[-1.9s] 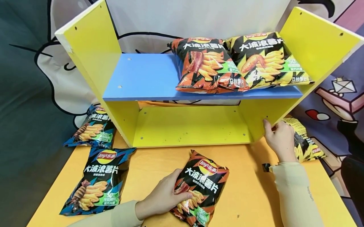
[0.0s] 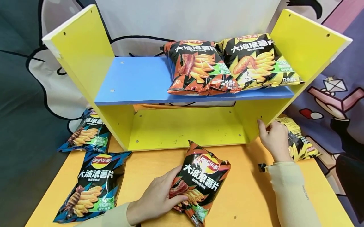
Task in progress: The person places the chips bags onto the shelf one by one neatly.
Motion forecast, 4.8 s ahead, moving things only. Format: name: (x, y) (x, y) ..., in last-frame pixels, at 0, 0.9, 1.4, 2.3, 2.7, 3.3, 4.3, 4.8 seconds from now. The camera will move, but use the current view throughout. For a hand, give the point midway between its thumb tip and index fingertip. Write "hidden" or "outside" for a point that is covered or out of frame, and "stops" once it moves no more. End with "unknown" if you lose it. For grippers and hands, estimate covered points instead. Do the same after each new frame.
red and black chips bag: (199, 182) (163, 143) (126, 99) (135, 80) (136, 79) (132, 78) (129, 70) (129, 70)
left hand: (186, 181) (141, 152) (109, 113) (110, 82) (122, 88) (143, 99) (136, 82) (139, 82)

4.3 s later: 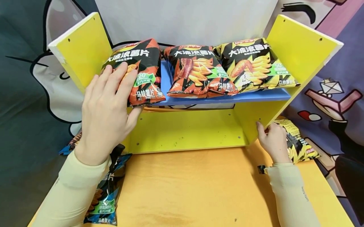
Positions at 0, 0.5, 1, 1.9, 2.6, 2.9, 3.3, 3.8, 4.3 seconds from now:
blue and black chips bag: (111, 191) (111, 191) (111, 191) (111, 191) (111, 191) (111, 191) (111, 191) (100, 188) (100, 188)
left hand: (137, 85) (139, 85) (139, 84) (138, 84) (122, 123) (120, 149) (100, 165) (87, 181) (87, 179)

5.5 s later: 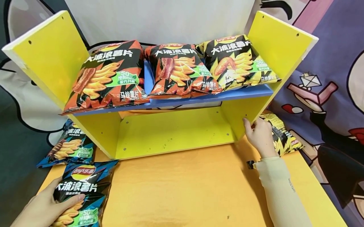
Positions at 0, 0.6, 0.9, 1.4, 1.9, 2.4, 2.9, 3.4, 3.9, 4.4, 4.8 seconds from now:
blue and black chips bag: (78, 201) (74, 206) (74, 206) (85, 210) (114, 197) (162, 182) (190, 179) (193, 177) stops
left hand: (65, 191) (64, 194) (65, 197) (77, 195) (108, 183) (158, 170) (187, 167) (186, 166) (181, 172) (181, 172) (182, 175)

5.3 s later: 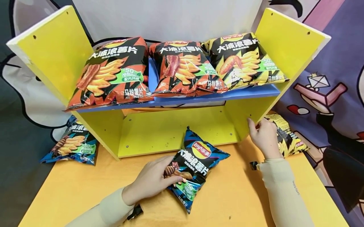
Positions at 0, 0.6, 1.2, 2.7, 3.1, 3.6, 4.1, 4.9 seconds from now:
blue and black chips bag: (189, 168) (170, 141) (154, 131) (151, 131) (153, 131) (150, 130) (140, 129) (138, 130)
left hand: (181, 166) (160, 143) (145, 135) (164, 142) (170, 146) (168, 143) (159, 141) (156, 140)

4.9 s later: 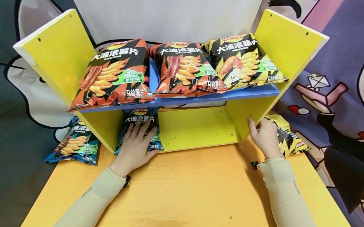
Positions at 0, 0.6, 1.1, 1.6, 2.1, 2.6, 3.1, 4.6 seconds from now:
left hand: (157, 140) (154, 145) (140, 153) (111, 158) (90, 141) (76, 132) (75, 130) (72, 130)

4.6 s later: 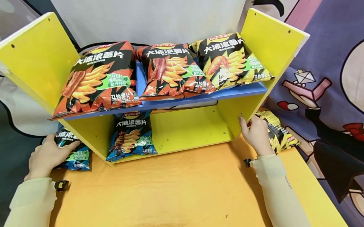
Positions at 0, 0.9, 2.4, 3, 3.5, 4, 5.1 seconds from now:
blue and black chips bag: (67, 148) (67, 152) (36, 163) (88, 171) (144, 179) (179, 176) (187, 183)
left hand: (60, 138) (62, 140) (10, 177) unknown

